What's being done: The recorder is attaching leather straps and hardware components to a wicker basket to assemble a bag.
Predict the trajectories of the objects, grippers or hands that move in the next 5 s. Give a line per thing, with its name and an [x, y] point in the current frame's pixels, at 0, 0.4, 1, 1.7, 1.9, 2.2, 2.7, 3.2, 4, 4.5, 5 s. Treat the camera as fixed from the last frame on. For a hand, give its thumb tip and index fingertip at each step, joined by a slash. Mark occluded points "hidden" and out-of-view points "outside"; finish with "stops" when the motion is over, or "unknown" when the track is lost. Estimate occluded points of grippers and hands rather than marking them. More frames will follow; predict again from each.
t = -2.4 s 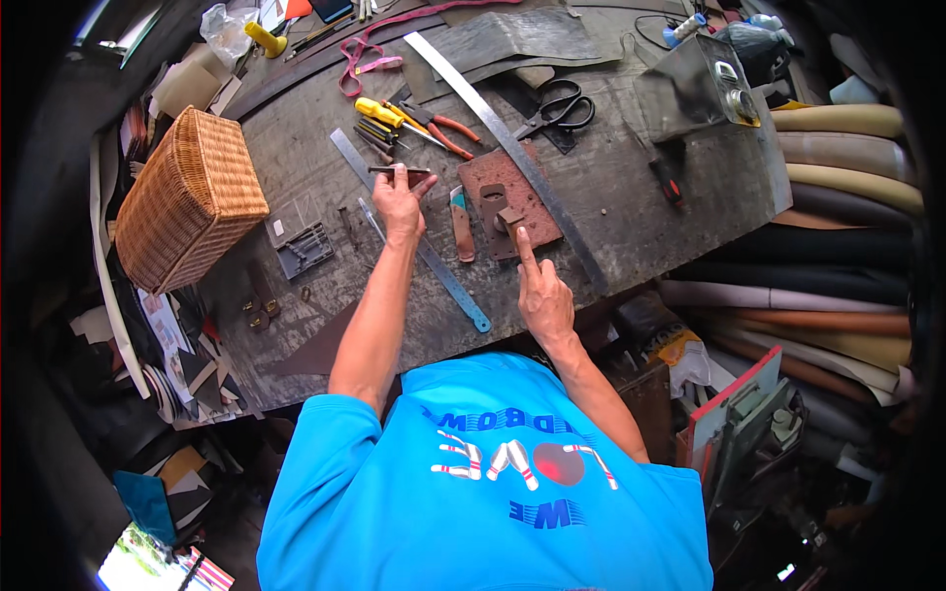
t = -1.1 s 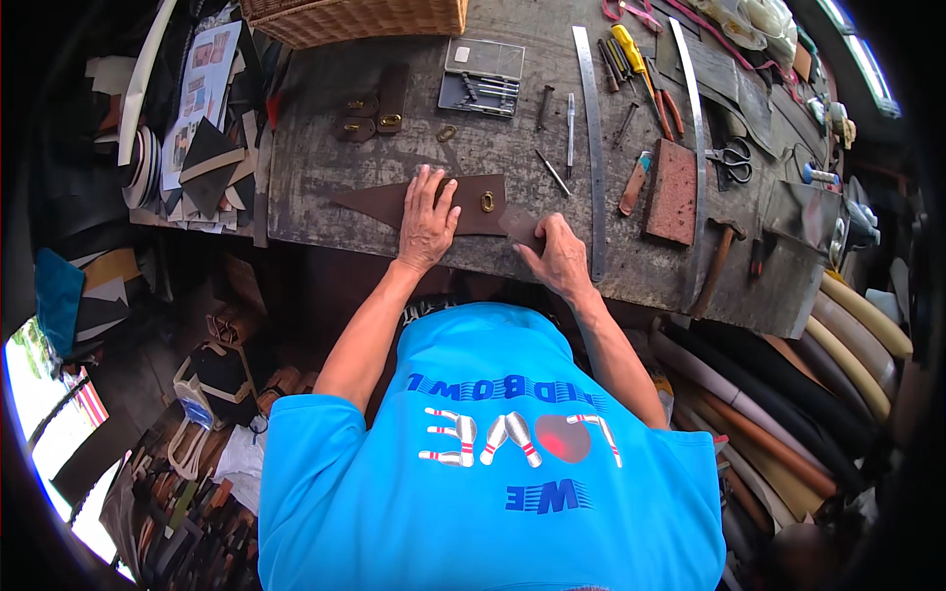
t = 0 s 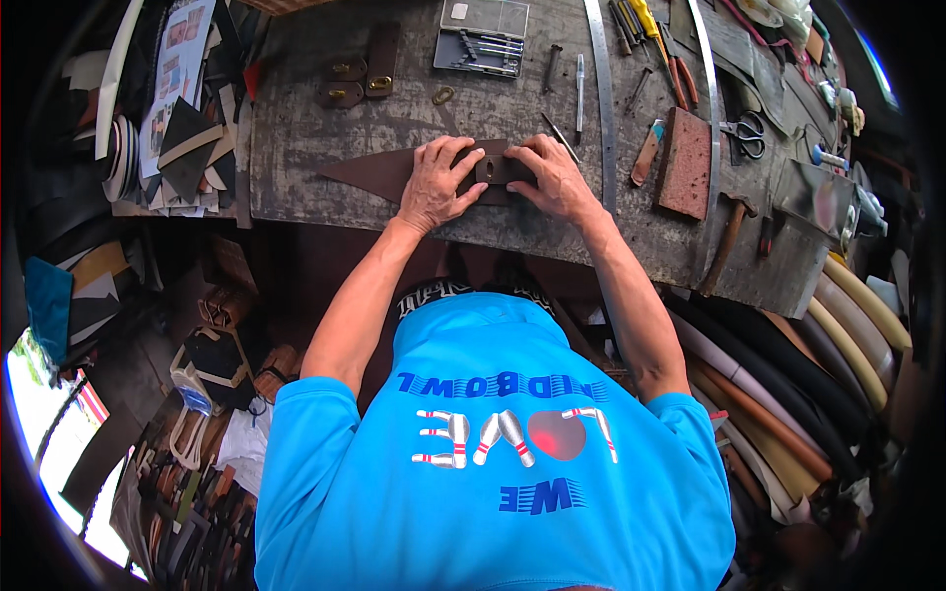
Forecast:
left hand: [481, 188]/[484, 153] [480, 188]/[483, 154] [477, 185]/[483, 166] [479, 185]/[485, 167] [478, 185]/[485, 167] [480, 185]/[485, 166] [487, 173]/[483, 165] [482, 160]/[474, 161] stops
right hand: [515, 187]/[512, 153] [516, 187]/[509, 154] [515, 187]/[511, 154] [516, 185]/[509, 150] [516, 197]/[507, 167] [514, 211]/[504, 175] [506, 199]/[501, 172] [501, 159]/[509, 156] [502, 168]/[508, 168] [502, 160]/[508, 167] [500, 157]/[513, 163]

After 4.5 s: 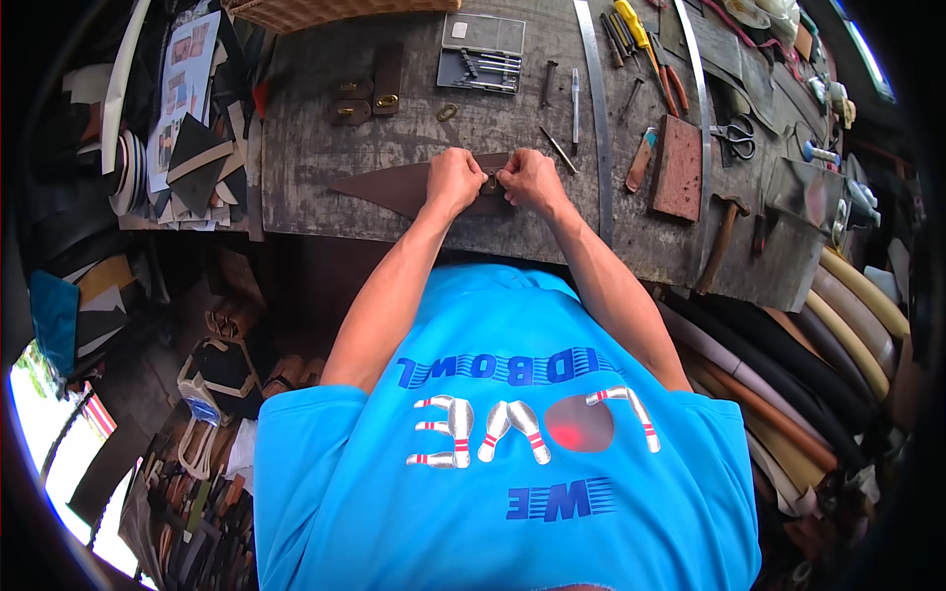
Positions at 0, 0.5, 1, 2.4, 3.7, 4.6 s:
oval brass backing plate: [446, 112] [446, 112] [446, 112] [446, 112] [496, 177] [491, 180]
left hand: [486, 176]/[477, 178] [485, 176]/[478, 177] [487, 173]/[479, 176] [489, 197]/[490, 178] stops
right hand: [503, 173]/[510, 179] [502, 170]/[514, 175] [500, 168]/[514, 173] [506, 178]/[504, 166] [505, 192]/[509, 169] [498, 194]/[499, 170]

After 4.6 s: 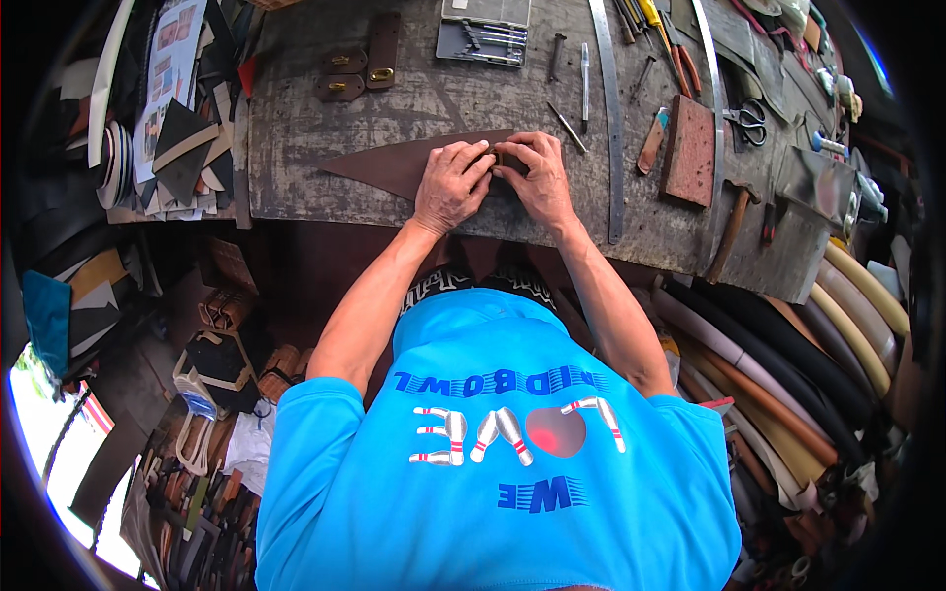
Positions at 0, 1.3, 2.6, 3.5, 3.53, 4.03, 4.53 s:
right hand: [501, 173]/[502, 147] [503, 174]/[506, 152] [508, 170]/[505, 152] [510, 145]/[507, 136] [507, 134]/[505, 125] [494, 109]/[492, 104] [511, 155]/[507, 147]

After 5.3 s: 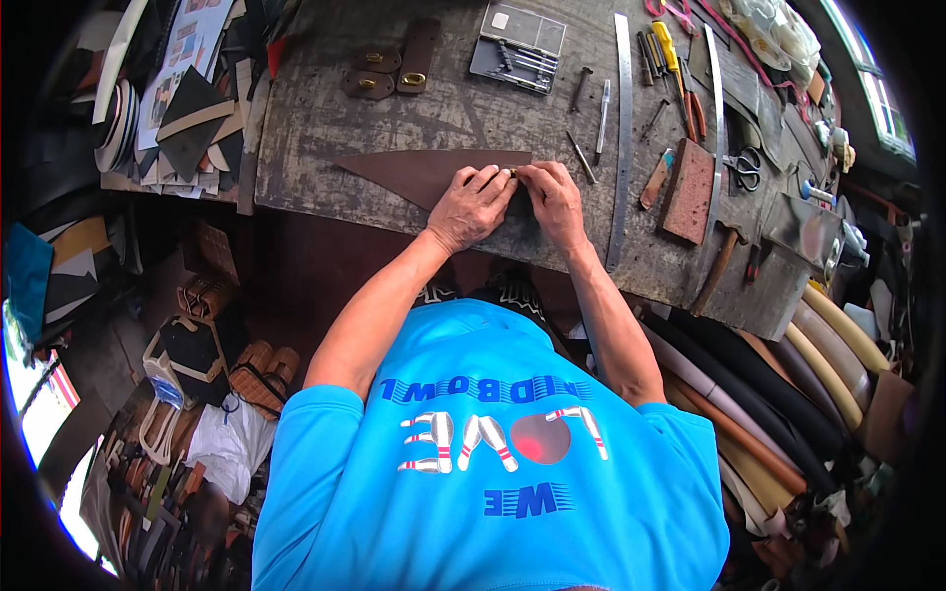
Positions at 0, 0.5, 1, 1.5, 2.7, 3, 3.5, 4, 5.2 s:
brown leather strap with brass eyelet: [520, 182] [517, 184] [547, 182] [539, 181] [529, 181] [526, 181] [529, 183] hidden [530, 181]
small silver precision screwdriver: [581, 157] [581, 157] [581, 156] [540, 184] [529, 173] [518, 171] stops
right hand: [527, 182]/[524, 168] [529, 193]/[518, 169] [596, 178]/[598, 165] [565, 193]/[566, 183] [551, 190]/[552, 182] [539, 185]/[536, 175] [541, 187]/[534, 173] [539, 178]/[541, 171] [538, 176]/[546, 171]

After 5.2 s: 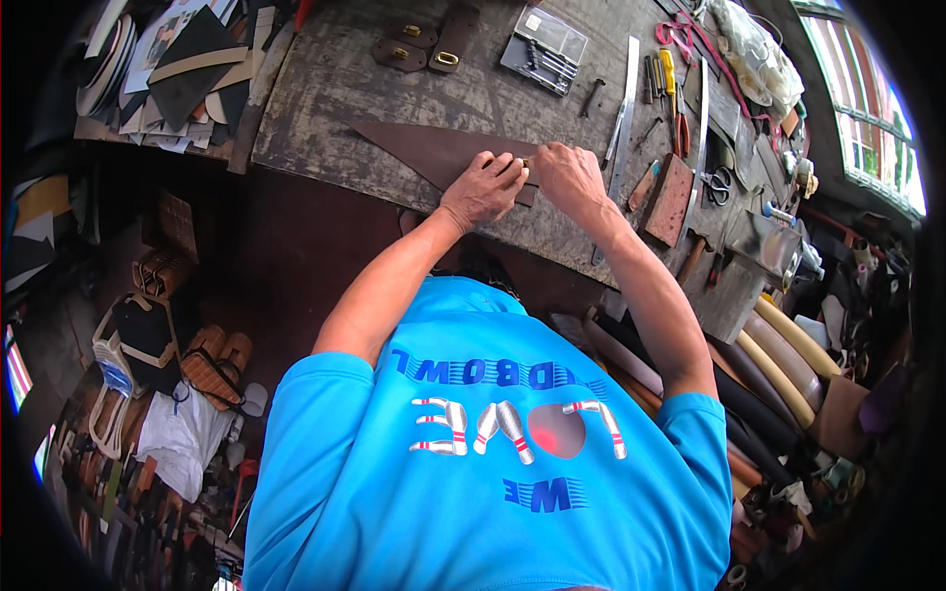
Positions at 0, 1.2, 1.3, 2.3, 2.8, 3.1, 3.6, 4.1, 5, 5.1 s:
brown leather strap with brass eyelet: [532, 174] [535, 174] [537, 174] [537, 176] [543, 176] [537, 181] [542, 181] stops
small silver precision screwdriver: [532, 160] [535, 159] [537, 160] [534, 162] [542, 163] [538, 166] [550, 170] stops
right hand: [544, 169]/[551, 166] [548, 167]/[554, 164] [548, 162]/[556, 161] [547, 176]/[548, 171] [556, 169]/[561, 164] [550, 179]/[550, 170] [561, 177]/[568, 180] [556, 171]/[562, 170] [561, 180]/[562, 175] [565, 175]/[567, 173]

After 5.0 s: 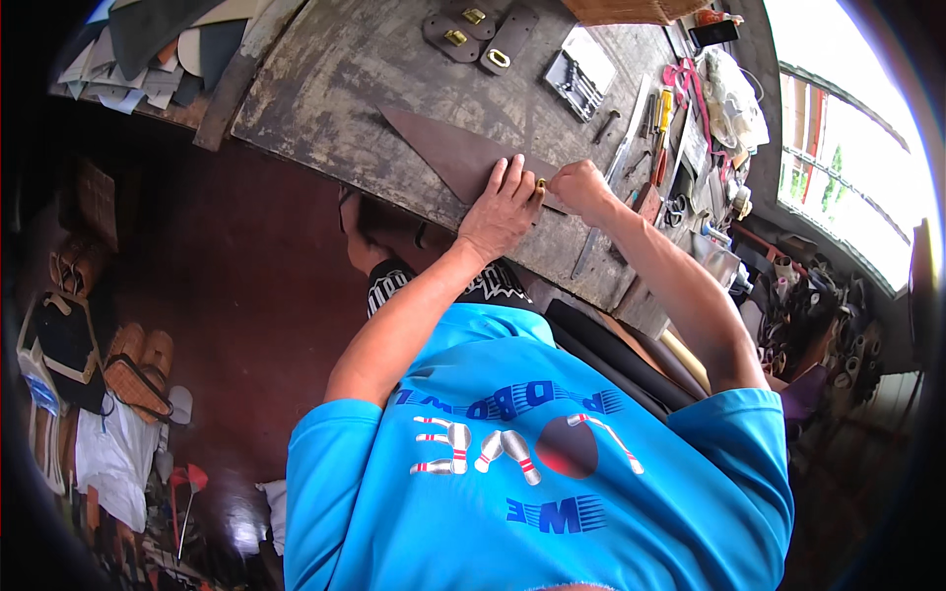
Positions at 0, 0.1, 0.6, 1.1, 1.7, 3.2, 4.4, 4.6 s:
brown leather strap with brass eyelet: [553, 199] [548, 197] [536, 197] [513, 197] [508, 179] [497, 177] stops
oval brass backing plate: [541, 186] [537, 185] [529, 180] [519, 177] [518, 182] [500, 178] stops
small silver precision screwdriver: [547, 185] [544, 182] [549, 206] [513, 219] [529, 193] hidden hidden hidden
left hand: [525, 210]/[538, 184] [523, 209]/[536, 184] [509, 201]/[528, 180] [512, 196]/[504, 169] [503, 178]/[521, 153] [502, 169]/[501, 167] [498, 163]/[494, 158] [497, 164]/[489, 164]
right hand: [551, 195]/[550, 190] [555, 191]/[555, 188] [539, 217]/[552, 192] [518, 226]/[517, 215] [538, 198]/[536, 192] [538, 210]/[534, 205] [521, 176]/[517, 175] [516, 171]/[515, 174]

